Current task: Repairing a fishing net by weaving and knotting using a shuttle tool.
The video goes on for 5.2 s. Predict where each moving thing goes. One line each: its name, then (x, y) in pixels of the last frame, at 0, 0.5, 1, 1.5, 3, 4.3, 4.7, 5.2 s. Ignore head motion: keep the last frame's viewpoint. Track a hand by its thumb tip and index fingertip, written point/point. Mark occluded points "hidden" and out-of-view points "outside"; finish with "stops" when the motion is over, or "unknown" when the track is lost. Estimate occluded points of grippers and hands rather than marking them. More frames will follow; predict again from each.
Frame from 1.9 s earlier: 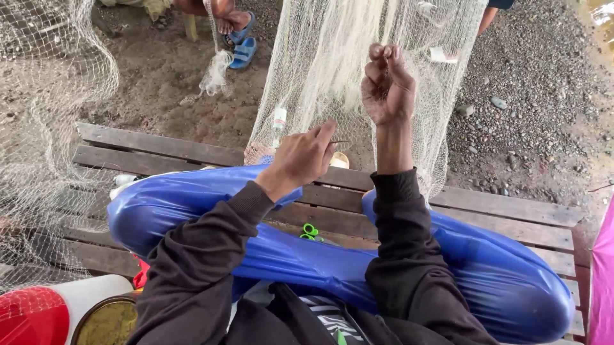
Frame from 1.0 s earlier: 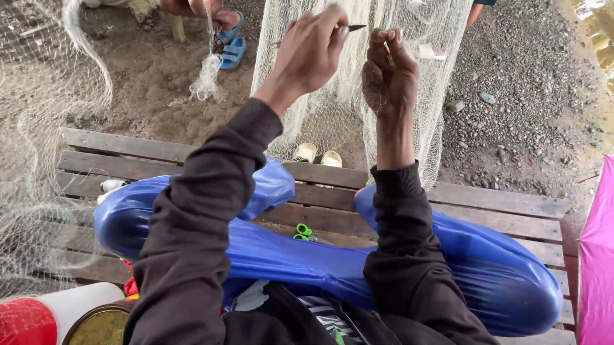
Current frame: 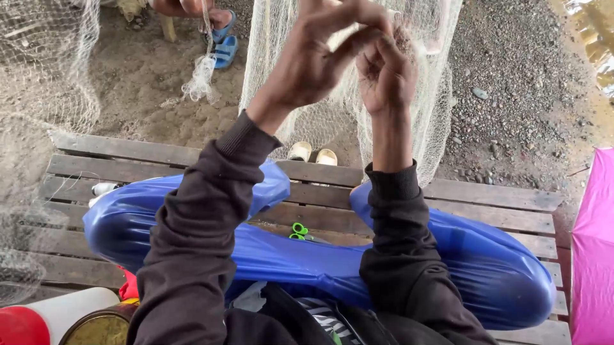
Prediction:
slim pointed netting shuttle: (350, 24) (350, 22) (319, 7) (326, 16) (305, 22) (297, 36) (331, 72) (336, 173)
left hand: (381, 35)/(387, 34) (366, 20)/(368, 28) (356, 9)/(345, 15) (336, 21)/(342, 26) (331, 30)/(332, 31) (354, 48)/(346, 48) (380, 118)/(380, 91) (361, 175)/(383, 188)
right hand: (371, 37)/(378, 54) (373, 37)/(369, 50) (376, 35)/(374, 39) (376, 38)/(374, 39) (380, 36)/(379, 43) (380, 38)/(374, 46) (383, 40)/(378, 44) (377, 43)/(377, 45)

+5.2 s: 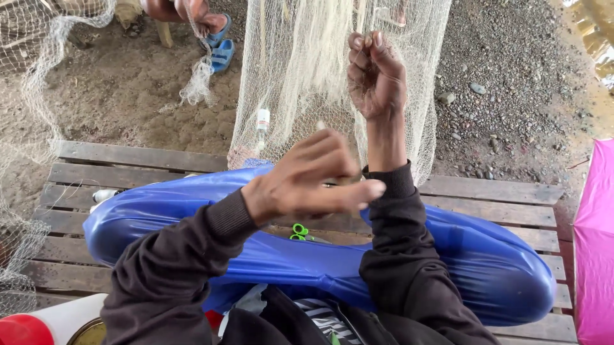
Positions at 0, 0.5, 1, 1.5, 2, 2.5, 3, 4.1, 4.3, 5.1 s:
slim pointed netting shuttle: (331, 172) (303, 107) (301, 137) (293, 131) (242, 100) (233, 112) (304, 28) (363, 39) (312, 37) (335, 68)
left hand: (356, 173)/(378, 186) (323, 93)/(335, 78) (319, 121)/(328, 100) (310, 114)/(324, 92) (224, 71)/(232, 38) (239, 78)/(247, 73) (323, 31)/(331, 37) (371, 42)/(379, 39) (360, 51)/(348, 46) (373, 101)/(375, 75)
right hand: (370, 40)/(370, 42) (355, 42)/(349, 51) (345, 68)/(343, 67) (346, 60)/(345, 59) (356, 50)/(357, 48) (369, 52)/(367, 50) (365, 51)/(361, 55) (363, 55)/(367, 68) (366, 50)/(365, 59) (363, 58)/(357, 55)

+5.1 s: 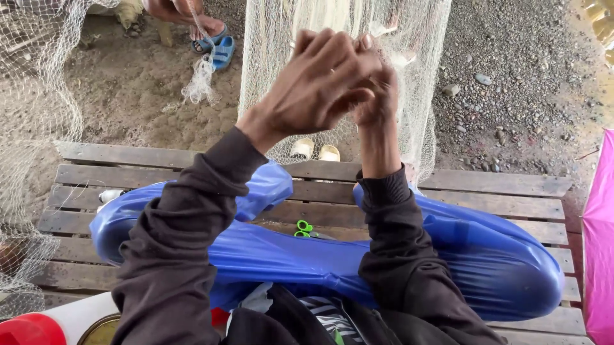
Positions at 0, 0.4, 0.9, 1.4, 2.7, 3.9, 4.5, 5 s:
slim pointed netting shuttle: (331, 63) (364, 201) (310, 172) (290, 141) (338, 33) (312, 18) (298, 27) (347, 55)
left hand: (371, 96)/(373, 70) (368, 181)/(376, 179) (329, 159)/(335, 138) (321, 137)/(325, 113) (342, 45)/(376, 24) (342, 23)/outside (357, 27)/(329, 37) (377, 83)/(375, 40)
right hand: (360, 53)/(355, 49) (366, 43)/(365, 46) (351, 65)/(353, 63) (359, 55)/(357, 55) (369, 47)/(366, 47) (377, 35)/(374, 44) (370, 39)/(368, 45) (367, 44)/(356, 40)

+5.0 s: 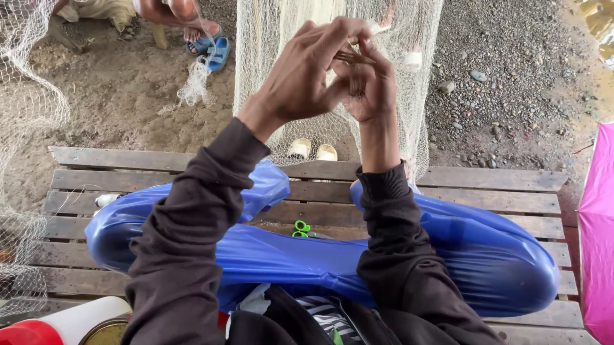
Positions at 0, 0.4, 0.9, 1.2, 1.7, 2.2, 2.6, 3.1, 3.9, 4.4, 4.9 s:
slim pointed netting shuttle: (338, 55) (263, 48) (288, 6) (283, 48) (277, 105) (271, 148) (271, 128) (289, 46) (318, 28) (320, 35) (307, 34)
left hand: (368, 82)/(365, 39) (249, 5)/(294, 14) (291, 18)/(285, 30) (283, 19)/(279, 40) (269, 26)/(265, 60) (290, 135)/(291, 134) (310, 125)/(308, 105) (315, 42)/(311, 48) (355, 37)/(362, 29) (330, 33)/(343, 30) (313, 33)/(325, 37)
right hand: (359, 43)/(348, 39) (359, 42)/(355, 45) (358, 43)/(356, 47) (361, 44)/(358, 46) (361, 44)/(360, 49) (336, 59)/(334, 69) (353, 54)/(354, 57) (358, 46)/(355, 50) (356, 42)/(352, 57) (359, 46)/(356, 49) (352, 50)/(346, 54)

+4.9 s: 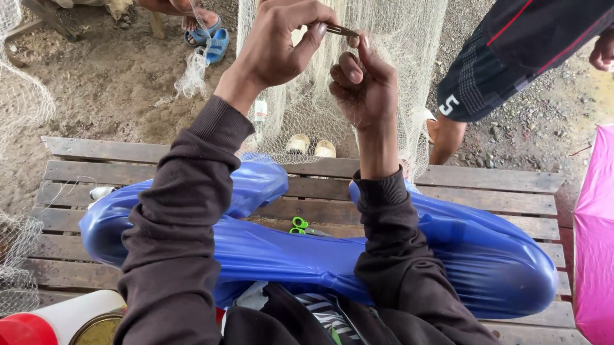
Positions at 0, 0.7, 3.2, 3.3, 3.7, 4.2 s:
slim pointed netting shuttle: (315, 25) (368, 40) hidden (221, 35) (241, 148) (286, 166)
left hand: (321, 24)/(332, 28) (398, 55)/(403, 54) unknown
right hand: (360, 43)/(353, 47) (363, 47)/(364, 65) (375, 30)/(374, 35) (375, 31)/(372, 33) (348, 52)/(355, 52) (345, 64)/(346, 63)

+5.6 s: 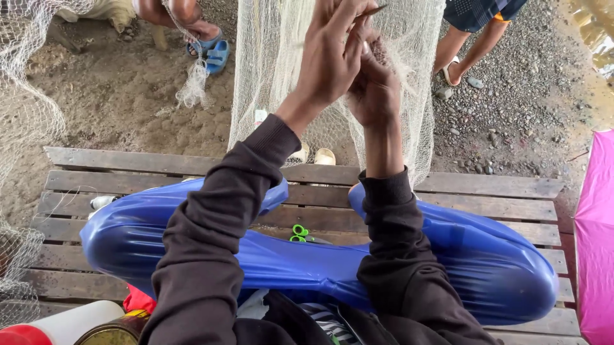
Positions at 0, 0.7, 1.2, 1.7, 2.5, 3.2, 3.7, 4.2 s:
slim pointed netting shuttle: (350, 18) (252, 112) (281, 153) (265, 130) (324, 35) (307, 16) (319, 22) (333, 64)
left hand: (364, 20)/(372, 6) (280, 107)/(281, 95) (305, 145)/(307, 121) (292, 114)/(292, 110) (338, 30)/(343, 22) (329, 6)/(332, 25) (349, 28)/(323, 53) (375, 79)/(358, 78)
right hand: (359, 50)/(350, 35) (337, 72)/(335, 70) (329, 53)/(329, 63) (348, 57)/(350, 59) (354, 46)/(345, 43) (353, 47)/(351, 48) (349, 48)/(357, 56) (354, 60)/(351, 58)

